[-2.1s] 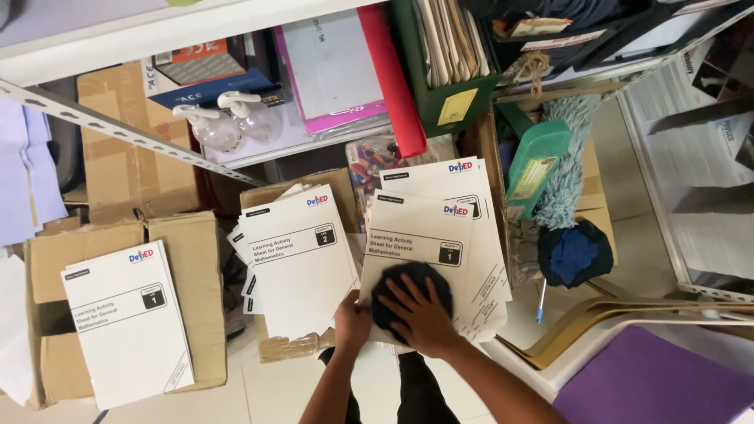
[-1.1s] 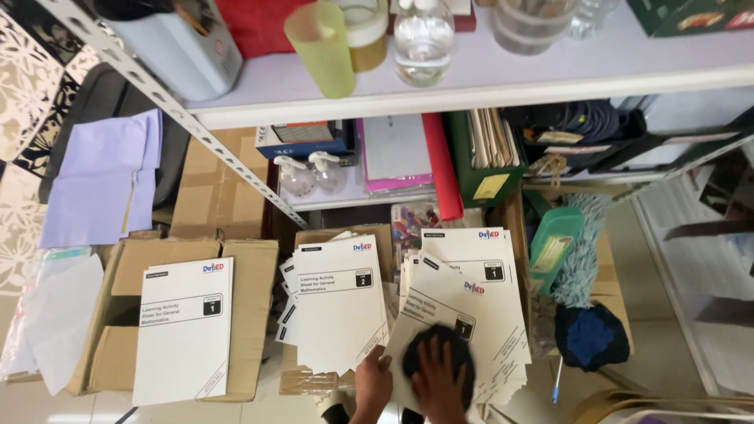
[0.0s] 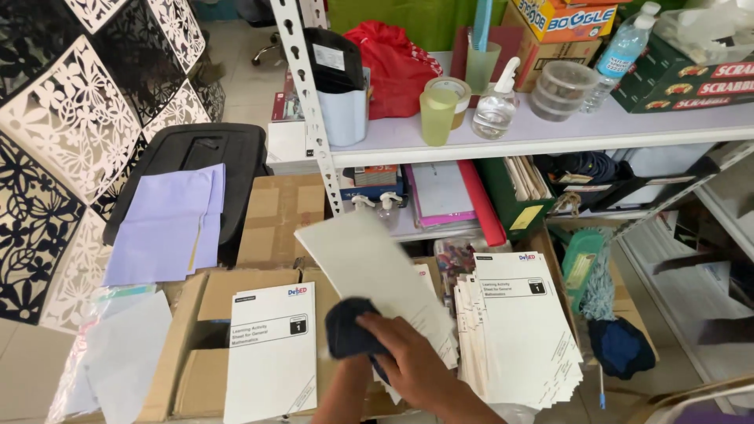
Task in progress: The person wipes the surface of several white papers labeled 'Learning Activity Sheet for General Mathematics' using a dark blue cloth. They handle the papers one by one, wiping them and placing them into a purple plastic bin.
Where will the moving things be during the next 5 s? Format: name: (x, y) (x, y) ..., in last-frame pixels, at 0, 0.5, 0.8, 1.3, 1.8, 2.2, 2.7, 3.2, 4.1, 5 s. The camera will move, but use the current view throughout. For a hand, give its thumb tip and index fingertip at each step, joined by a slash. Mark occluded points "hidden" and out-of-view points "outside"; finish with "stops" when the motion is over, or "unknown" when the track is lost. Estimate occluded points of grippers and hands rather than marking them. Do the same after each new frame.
dark blue round cloth: (353, 330) (380, 341) (377, 283) (464, 318) (519, 331) (502, 384) (426, 355) outside outside hidden
white math activity booklet: (375, 289) (357, 302) (396, 344) (472, 360) (554, 395) (466, 360) (352, 355) (258, 388) outside (305, 348)
left hand: (365, 286)/(359, 270) (306, 289)/(349, 268) (347, 327)/(387, 316) (415, 321)/(444, 301) (508, 395)/(512, 366) (436, 384)/(435, 345) (316, 374)/(319, 371) (249, 402)/(265, 360) outside (271, 380)/(273, 361)
right hand: (382, 351)/(372, 314) (372, 356)/(381, 326) (359, 288)/(380, 241) (444, 323)/(463, 278) (521, 326)/(530, 286) (498, 354)/(481, 352) (418, 355)/(432, 333) outside outside unknown

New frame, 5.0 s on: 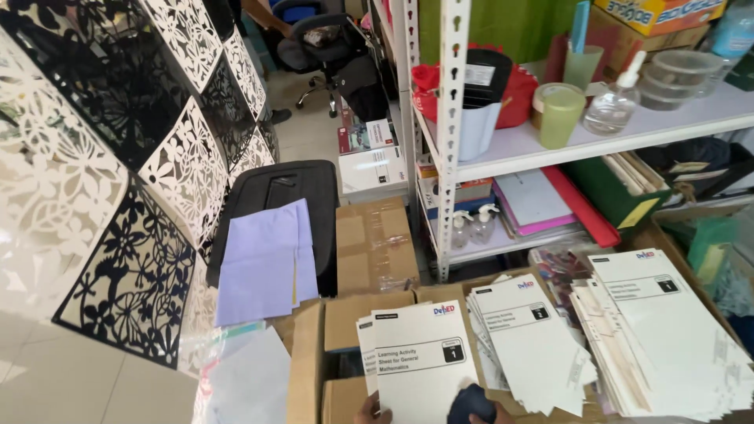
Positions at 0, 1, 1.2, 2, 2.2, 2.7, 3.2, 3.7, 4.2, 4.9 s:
dark blue round cloth: hidden outside (453, 417) outside (632, 411) (609, 367) (657, 332) (705, 357) (687, 336) (687, 344)
white math activity booklet: (425, 367) (402, 368) (399, 364) (418, 367) stops
left hand: (389, 408)/(384, 388) (367, 375)/(354, 370) (368, 374)/(357, 373) (507, 369)/(479, 354) (604, 385)/(577, 382) (593, 354)/(585, 348) (690, 364)/(692, 339) (668, 361)/(641, 341) (684, 353)/(639, 337) (655, 341)/(643, 332)

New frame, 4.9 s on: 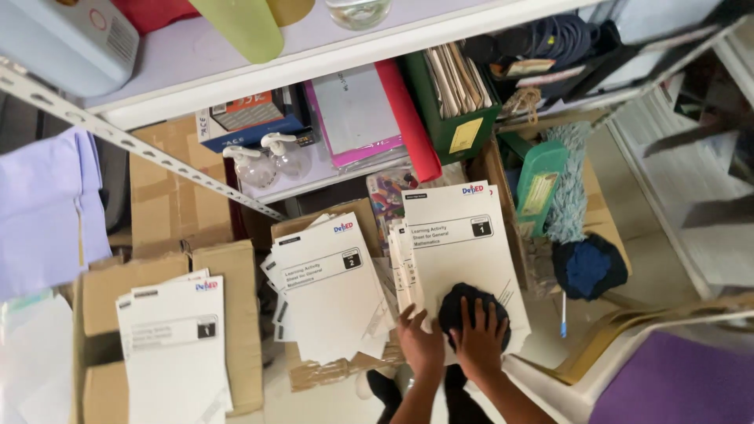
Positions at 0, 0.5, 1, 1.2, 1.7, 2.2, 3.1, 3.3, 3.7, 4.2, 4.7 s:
dark blue round cloth: (472, 318) (433, 300) (481, 235) (449, 271) (424, 254) (444, 243) (432, 341) (455, 335) (449, 320) (424, 377) (463, 268)
white math activity booklet: (462, 261) (459, 282) (466, 286) (455, 281) (448, 282) (448, 288) (446, 292) (443, 286) (432, 281) (424, 298) (431, 296)
left hand: (431, 323)/(423, 312) (407, 345)/(408, 342) (412, 323)/(407, 324) (402, 306)/(393, 304) (393, 298)/(388, 285) (388, 293)/(387, 278) (380, 296)/(381, 285) (378, 301)/(378, 288) (376, 305)/(374, 294) (371, 320)/(367, 309) (380, 325)/(376, 313)
right hand: (451, 330)/(464, 299) (413, 309)/(425, 280) (458, 236)/(476, 214) (428, 278)/(438, 254) (408, 255)/(415, 227) (421, 245)/(428, 221) (406, 356)/(402, 328) (427, 349)/(423, 319) (421, 337)/(417, 304) (414, 385)/(398, 375) (447, 279)/(445, 250)

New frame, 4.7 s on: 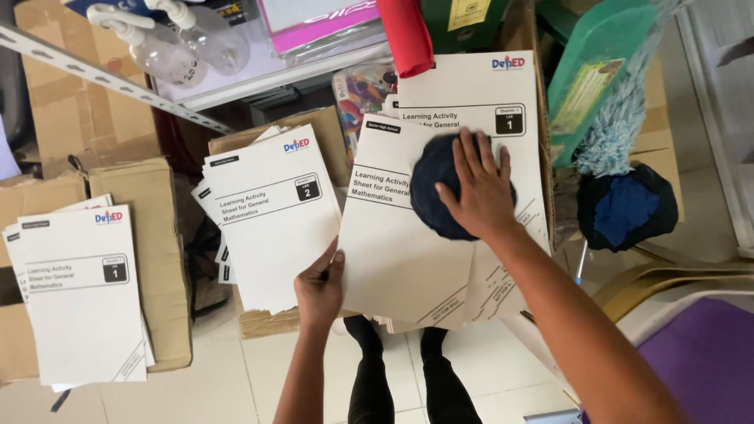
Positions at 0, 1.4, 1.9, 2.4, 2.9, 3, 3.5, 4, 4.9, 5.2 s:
dark blue round cloth: (459, 186) (381, 271) (485, 191) (398, 162) (361, 191) (362, 188) (390, 275) (461, 262) (157, 313) (151, 294)
white math activity booklet: (412, 224) (431, 224) (420, 228) (411, 213) (421, 210) (420, 211) (415, 217) (205, 335) (102, 330) (85, 289)
left hand: (338, 257)/(335, 242) (358, 269)/(353, 282) (363, 259)/(356, 265) (345, 228)/(327, 219) (349, 227)/(332, 215) (346, 231)/(332, 218) (331, 239)/(324, 233) (98, 335)/(100, 316) outside/(28, 313) (14, 288)/outside
right hand: (435, 201)/(436, 159) (364, 284)/(372, 239) (453, 203)/(476, 164) (379, 191)/(377, 146) (337, 209)/(339, 166) (345, 210)/(341, 165) (379, 294)/(378, 251) (446, 243)/(453, 235) (126, 322)/(152, 304) (130, 290)/(158, 287)

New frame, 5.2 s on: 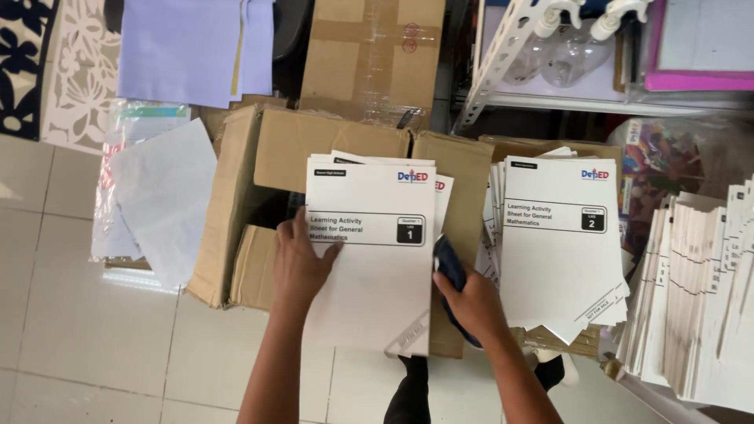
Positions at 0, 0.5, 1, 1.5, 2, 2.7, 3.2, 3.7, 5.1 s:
dark blue round cloth: (455, 283) (642, 304) outside outside outside outside outside outside outside
white math activity booklet: (368, 254) (369, 260) (401, 258) stops
left hand: (338, 240)/(305, 209) (367, 257)/(327, 219) outside outside (713, 347)/(710, 337) (749, 350)/(730, 317) outside/(715, 304) (726, 316)/(710, 302) (727, 320)/(705, 314)
right hand: (440, 274)/(452, 276) (634, 310)/(642, 296) outside outside outside outside outside (745, 298)/(737, 263) outside

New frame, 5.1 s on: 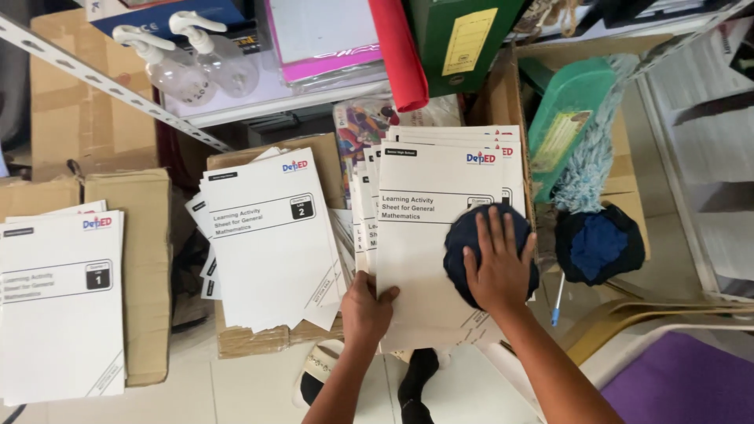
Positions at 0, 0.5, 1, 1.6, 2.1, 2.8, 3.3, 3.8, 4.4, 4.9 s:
dark blue round cloth: (489, 256) (446, 298) (476, 267) (454, 321) (554, 249) (457, 235) (405, 283) (428, 284) (498, 314) (315, 378)
white math activity booklet: (438, 241) (436, 236) (435, 242) (399, 256) (422, 274) (444, 295) (447, 295) (443, 295) (418, 303) (265, 332)
left hand: (393, 288)/(373, 287) (387, 287)/(369, 286) (392, 285)/(372, 282) (368, 306)/(381, 309) (347, 308)/(344, 293) (379, 318)/(373, 316) (377, 323)/(371, 312) (375, 319)/(367, 316) (360, 322)/(358, 316) (171, 336)/(206, 323)
right hand: (459, 252)/(472, 217) (418, 309)/(418, 268) (448, 260)/(470, 225) (454, 335)/(434, 308) (543, 254)/(556, 219) (417, 233)/(427, 196) (369, 288)/(373, 250) (395, 276)/(412, 240) (453, 319)/(470, 281) (322, 389)/(294, 364)

